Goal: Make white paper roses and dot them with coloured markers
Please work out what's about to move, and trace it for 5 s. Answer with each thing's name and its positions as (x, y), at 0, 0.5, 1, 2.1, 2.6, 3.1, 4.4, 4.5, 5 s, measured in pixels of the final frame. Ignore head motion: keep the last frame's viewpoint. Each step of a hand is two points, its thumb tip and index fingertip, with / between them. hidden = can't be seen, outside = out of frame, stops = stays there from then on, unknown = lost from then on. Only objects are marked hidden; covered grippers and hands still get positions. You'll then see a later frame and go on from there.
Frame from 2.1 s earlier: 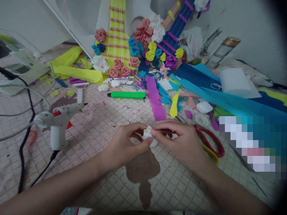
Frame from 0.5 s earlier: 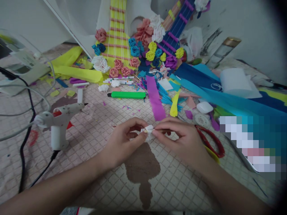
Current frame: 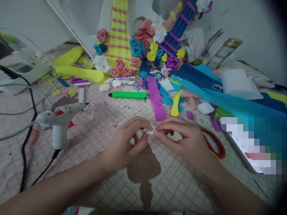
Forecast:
white paper rose: (151, 133) (152, 133) (150, 133) (149, 133) (151, 137) (150, 139) (148, 139) stops
white hot glue gun: (61, 120) (61, 120) (61, 120) (61, 120) (61, 120) (61, 120) (58, 122) (59, 120) (105, 187)
left hand: (147, 135)/(154, 131) (149, 132)/(150, 132) (150, 132)/(149, 131) (149, 135)/(152, 131) (150, 131)/(152, 132) (150, 131)/(151, 133) (70, 132)/(67, 125) (76, 128)/(73, 128) (109, 170)/(113, 164)
right hand: (158, 132)/(157, 134) (157, 131)/(156, 132) (156, 131)/(156, 132) (156, 132)/(153, 131) (157, 133)/(152, 133) (156, 134)/(153, 135) stops

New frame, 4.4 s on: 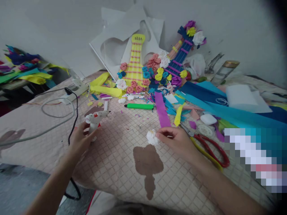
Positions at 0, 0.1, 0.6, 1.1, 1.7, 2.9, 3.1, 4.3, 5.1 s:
white hot glue gun: (95, 121) (95, 119) (122, 160) (136, 165) (136, 163) (136, 162) (136, 163) (111, 140) (92, 116)
left hand: (99, 129)/(97, 124) (103, 126)/(100, 127) (123, 155)/(127, 150) (131, 158)/(136, 158) (132, 156)/(134, 160) (132, 157)/(134, 161) (133, 158)/(135, 160) (118, 141)/(120, 137) (91, 131)/(91, 124)

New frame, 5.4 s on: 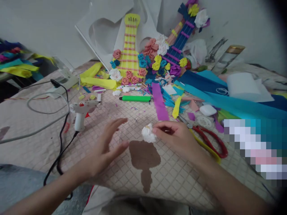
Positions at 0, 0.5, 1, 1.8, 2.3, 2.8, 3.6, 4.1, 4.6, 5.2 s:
white paper rose: (149, 133) (150, 130) (148, 132) (148, 131) (147, 132) (147, 134) (145, 131) (144, 130) (143, 131) (142, 126)
left hand: (126, 143)/(128, 123) (154, 136)/(152, 133) (154, 138)/(150, 131) (151, 135)/(149, 130) (151, 136)/(149, 131) (151, 135)/(148, 133) (150, 134)/(146, 130) (149, 132)/(145, 128) (145, 127)/(144, 129) (144, 128)/(143, 125)

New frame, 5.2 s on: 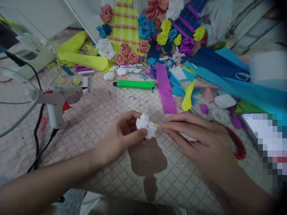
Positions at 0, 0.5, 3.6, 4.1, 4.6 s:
white paper rose: (146, 126) (147, 127) (137, 108) (140, 110) (160, 110)
left hand: (149, 130)/(147, 124) (152, 133)/(148, 125) (138, 111)/(139, 109) (143, 114)/(143, 110) (168, 120)/(166, 115)

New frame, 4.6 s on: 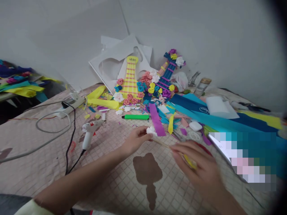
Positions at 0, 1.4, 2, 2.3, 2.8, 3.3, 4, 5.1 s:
white paper rose: (151, 131) (149, 141) (152, 141) (152, 143) (153, 148) (151, 141) (150, 142) (152, 146)
short wooden stick: hidden (158, 131) (159, 131) (159, 132) (161, 139) (150, 138) (151, 138) (151, 142)
left hand: (155, 136)/(155, 134) (150, 139)/(150, 139) (151, 141)/(153, 140) (152, 142)/(151, 142) (155, 147)/(153, 147) (152, 141)/(151, 139) (150, 140)/(152, 138) (150, 143)/(153, 142)
right hand: (170, 152)/(168, 145) (151, 137)/(153, 140) (153, 138)/(153, 140) (154, 140)/(155, 143) (154, 142)/(155, 147) (157, 139)/(153, 141) (157, 140)/(155, 145) (156, 143)/(153, 148)

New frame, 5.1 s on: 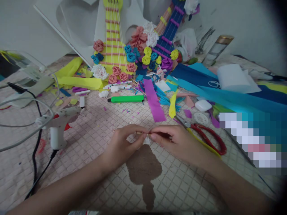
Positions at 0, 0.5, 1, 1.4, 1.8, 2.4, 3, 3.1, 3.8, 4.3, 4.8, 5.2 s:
white paper rose: (147, 139) (148, 140) (147, 139) (147, 139) (146, 138) (146, 143) (147, 144) (148, 143) (150, 144) (150, 144) (149, 138) (152, 132)
left hand: (145, 136)/(148, 133) (146, 137)/(148, 137) (145, 136)/(147, 133) (145, 136)/(148, 134) (146, 137)/(148, 131) (145, 135)/(147, 135) (147, 136)/(149, 137) (146, 136)/(149, 137) (146, 138)/(150, 137) (146, 138)/(149, 136) (134, 128)/(135, 132) (56, 169)/(64, 172)
right hand: (152, 136)/(149, 140) (152, 136)/(149, 143) (151, 135)/(146, 141) (152, 134)/(150, 142) (152, 133)/(151, 140) (152, 137)/(146, 138) (153, 137)/(149, 142) (153, 137)/(149, 141) (152, 137)/(151, 142) (152, 137)/(150, 142) (154, 132)/(151, 136) (157, 127)/(154, 130)

